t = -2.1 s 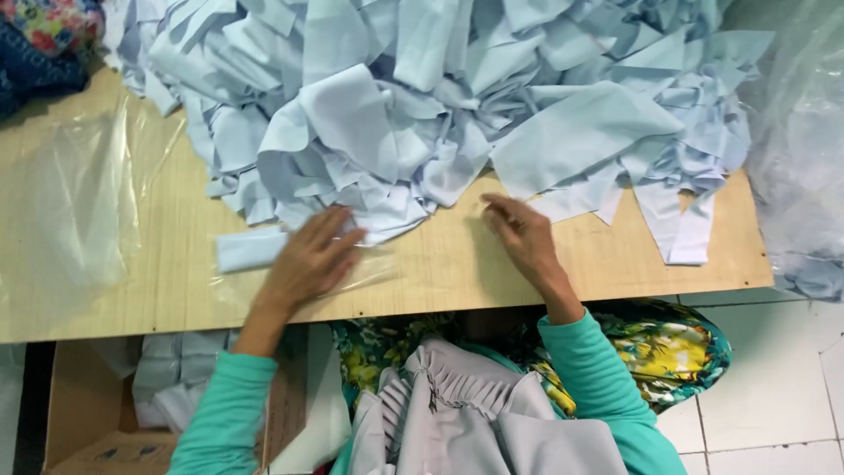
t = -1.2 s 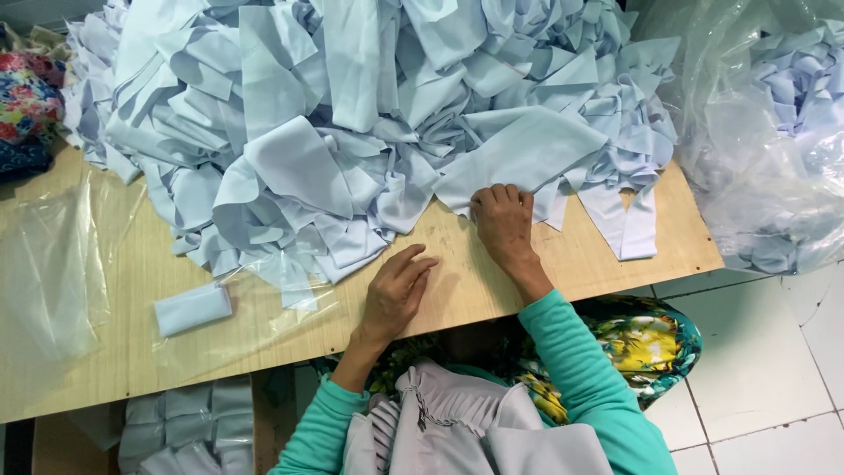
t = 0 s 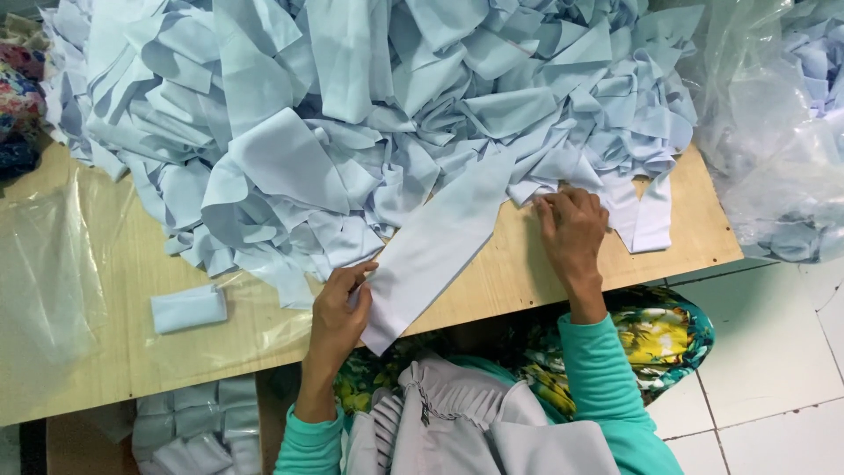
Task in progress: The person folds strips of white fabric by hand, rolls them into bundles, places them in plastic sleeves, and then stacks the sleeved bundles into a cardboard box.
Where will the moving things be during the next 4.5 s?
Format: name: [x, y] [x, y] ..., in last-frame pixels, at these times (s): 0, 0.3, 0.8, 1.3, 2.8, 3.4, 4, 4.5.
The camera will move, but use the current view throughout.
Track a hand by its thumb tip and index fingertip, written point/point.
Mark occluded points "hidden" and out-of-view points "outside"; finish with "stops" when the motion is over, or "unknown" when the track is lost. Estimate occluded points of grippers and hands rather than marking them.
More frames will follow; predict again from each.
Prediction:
wide tapered white fabric strip: [435, 253] [423, 262] [446, 278] [462, 276] [475, 261] [446, 296] stops
long white fabric strip with dark curved mark: [512, 112] [512, 112] [512, 112] [512, 112] [516, 99] [441, 223] [409, 262] [406, 252]
left hand: [365, 284]/[374, 267] [358, 286]/[362, 262] [374, 278]/[380, 256] [384, 276]/[391, 260] [386, 273]/[393, 261] [392, 288]/[382, 293] [368, 280]/[366, 273] [344, 275]/[343, 283]
right hand: [539, 199]/[546, 200] [478, 219]/[489, 204] [526, 259]/[537, 260] [531, 240]/[546, 240] [550, 96]/[539, 104] [395, 289]/[385, 280] [439, 225]/[422, 213] [457, 215]/[455, 213]

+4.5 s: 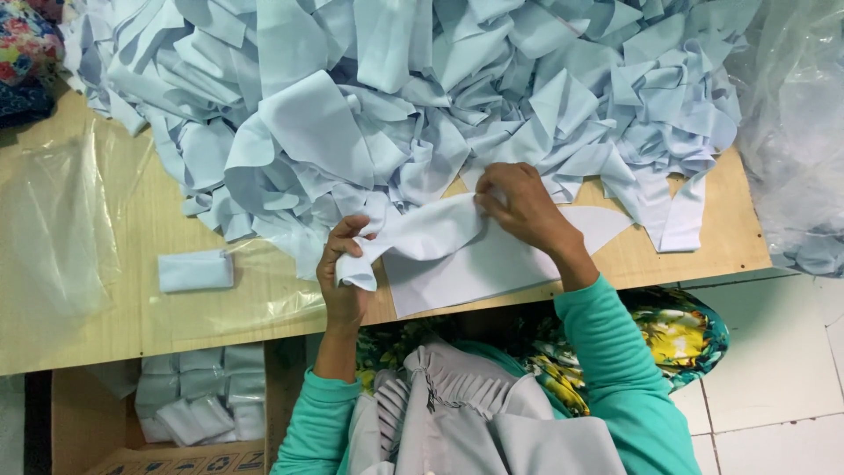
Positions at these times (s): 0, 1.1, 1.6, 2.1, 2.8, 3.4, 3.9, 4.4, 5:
long white fabric strip with dark curved mark: [429, 231] [483, 216] [507, 241] [491, 254] [487, 257] [505, 250] [519, 249] [537, 242] [542, 245]
left hand: [364, 250]/[362, 257] [394, 251]/[373, 227] [418, 267]/[402, 230] [403, 284]/[379, 245] [400, 287]/[374, 249] [451, 268]/[454, 249] [492, 261]/[489, 246] stops
right hand: [482, 197]/[480, 195] [580, 189]/[577, 156] [615, 225]/[605, 207] [602, 241]/[587, 243] [593, 239]/[580, 239] [621, 219]/[609, 208] [617, 166]/[634, 131] [767, 181]/[832, 171] outside

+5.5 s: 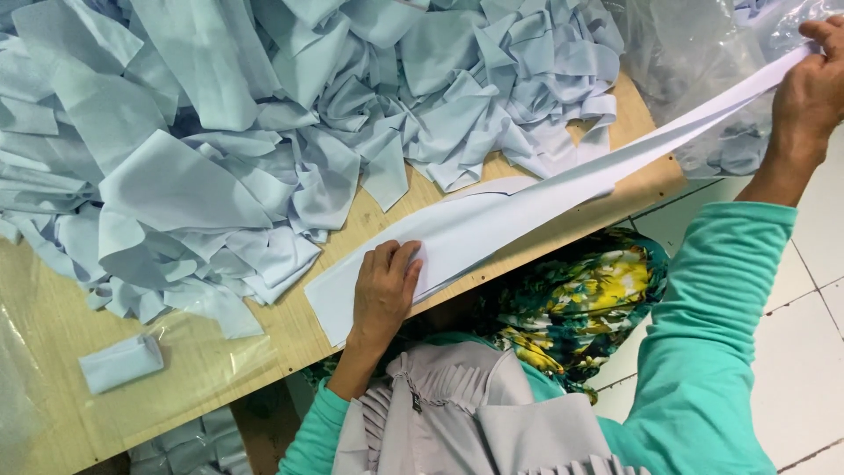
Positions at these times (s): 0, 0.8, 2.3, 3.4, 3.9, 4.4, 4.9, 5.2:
long white fabric strip with dark curved mark: [468, 231] [463, 237] [454, 239] [436, 254] [437, 258] [447, 248] [454, 240] [449, 233]
left hand: [416, 261]/[413, 243] [417, 262]/[415, 245] [387, 294]/[386, 277] [339, 335]/[316, 307] [340, 336]/[312, 304] [358, 303]/[349, 278] [447, 280]/[446, 257] [461, 262]/[459, 241]
right hand: [820, 55]/[803, 25] [762, 61]/[767, 43] [568, 186]/[576, 163] [572, 194]/[573, 171] [573, 189]/[577, 174] [563, 193]/[575, 192] [561, 197]/[577, 196] [528, 222]/[541, 218]

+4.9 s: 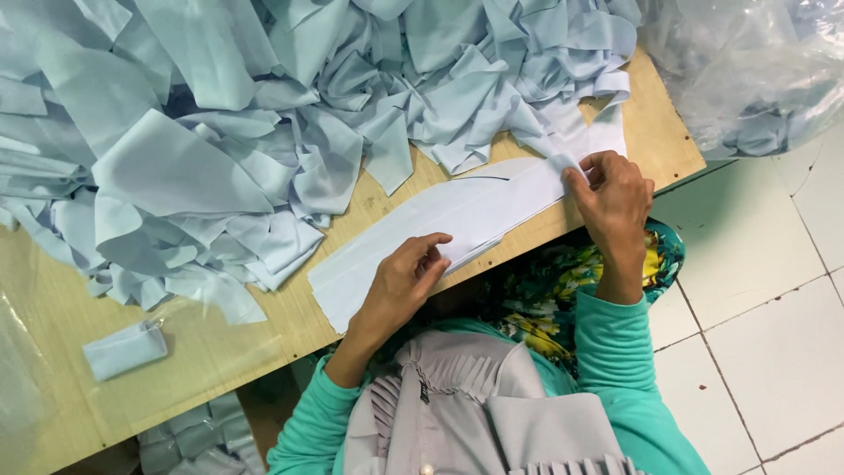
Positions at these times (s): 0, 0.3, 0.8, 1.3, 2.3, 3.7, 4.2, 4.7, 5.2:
long white fabric strip with dark curved mark: [455, 222] [450, 214] [491, 219] [494, 219] [443, 242] [432, 257] [418, 257] stops
left hand: [448, 262]/[446, 238] [462, 243]/[460, 221] [514, 166]/[522, 156] [527, 172]/[525, 166] [483, 195]/[489, 198] [453, 197]/[464, 206] [470, 197]/[438, 217] [443, 200]/[446, 182] [449, 216]/[465, 202]
right hand: [566, 175]/[583, 174] [532, 201]/[545, 197] [566, 175]/[571, 170] [560, 173]/[568, 165] [489, 226]/[484, 203] [482, 213]/[501, 213] [476, 231]/[471, 224] [468, 240]/[461, 232] [456, 233]/[470, 217]

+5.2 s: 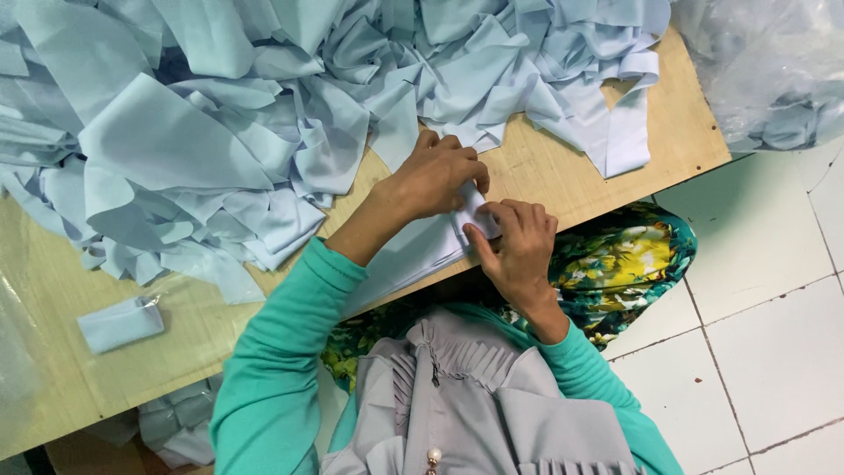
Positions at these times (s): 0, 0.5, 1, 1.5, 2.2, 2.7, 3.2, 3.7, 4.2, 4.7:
long white fabric strip with dark curved mark: [425, 247] [425, 240] [443, 197] [444, 193] [439, 190] [439, 188] [442, 181] [447, 173] stops
left hand: [458, 204]/[475, 191] [453, 193]/[470, 159] [421, 177]/[424, 158] [456, 119]/[454, 79] [422, 78]/[429, 63] [398, 141]/[412, 128] [401, 112]/[402, 106] [421, 122]/[413, 105] [421, 119]/[416, 110] [419, 119]/[413, 90]
right hand: [466, 223]/[482, 207] [481, 204]/[496, 194] [484, 127]/[487, 108] [471, 122]/[479, 98] [452, 134]/[464, 108] [475, 105]/[477, 96] [481, 95]/[481, 85] [487, 66]/[487, 49] [479, 79]/[485, 68] [480, 79]/[484, 72]

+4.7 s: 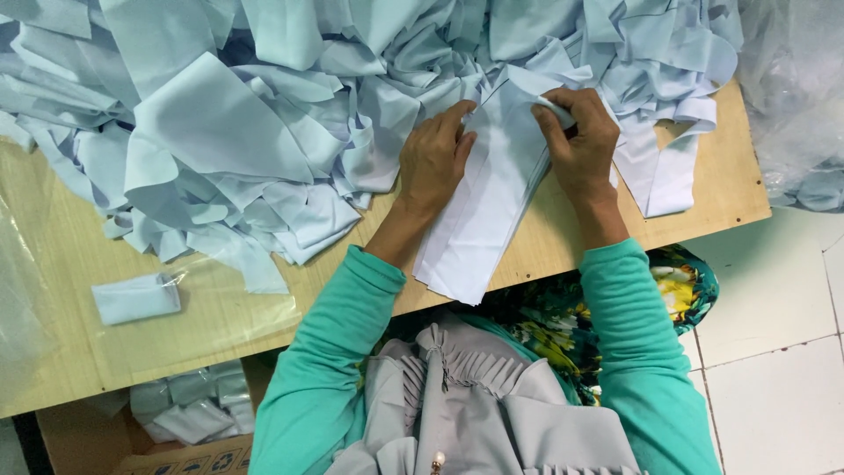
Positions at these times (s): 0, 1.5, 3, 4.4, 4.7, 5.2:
long white fabric strip with dark curved mark: [491, 195] [494, 174] [492, 218] [440, 243] [437, 244] [459, 244]
left hand: [469, 135]/[470, 106] [414, 268]/[414, 259] [485, 334]/[486, 321] [317, 273]/[342, 277] [320, 264]/[343, 257] [432, 231]/[432, 200]
right hand: [540, 106]/[546, 100] [459, 284]/[464, 259] [495, 338]/[484, 334] [528, 213]/[527, 200] [514, 210]/[515, 188] [502, 205]/[498, 200]

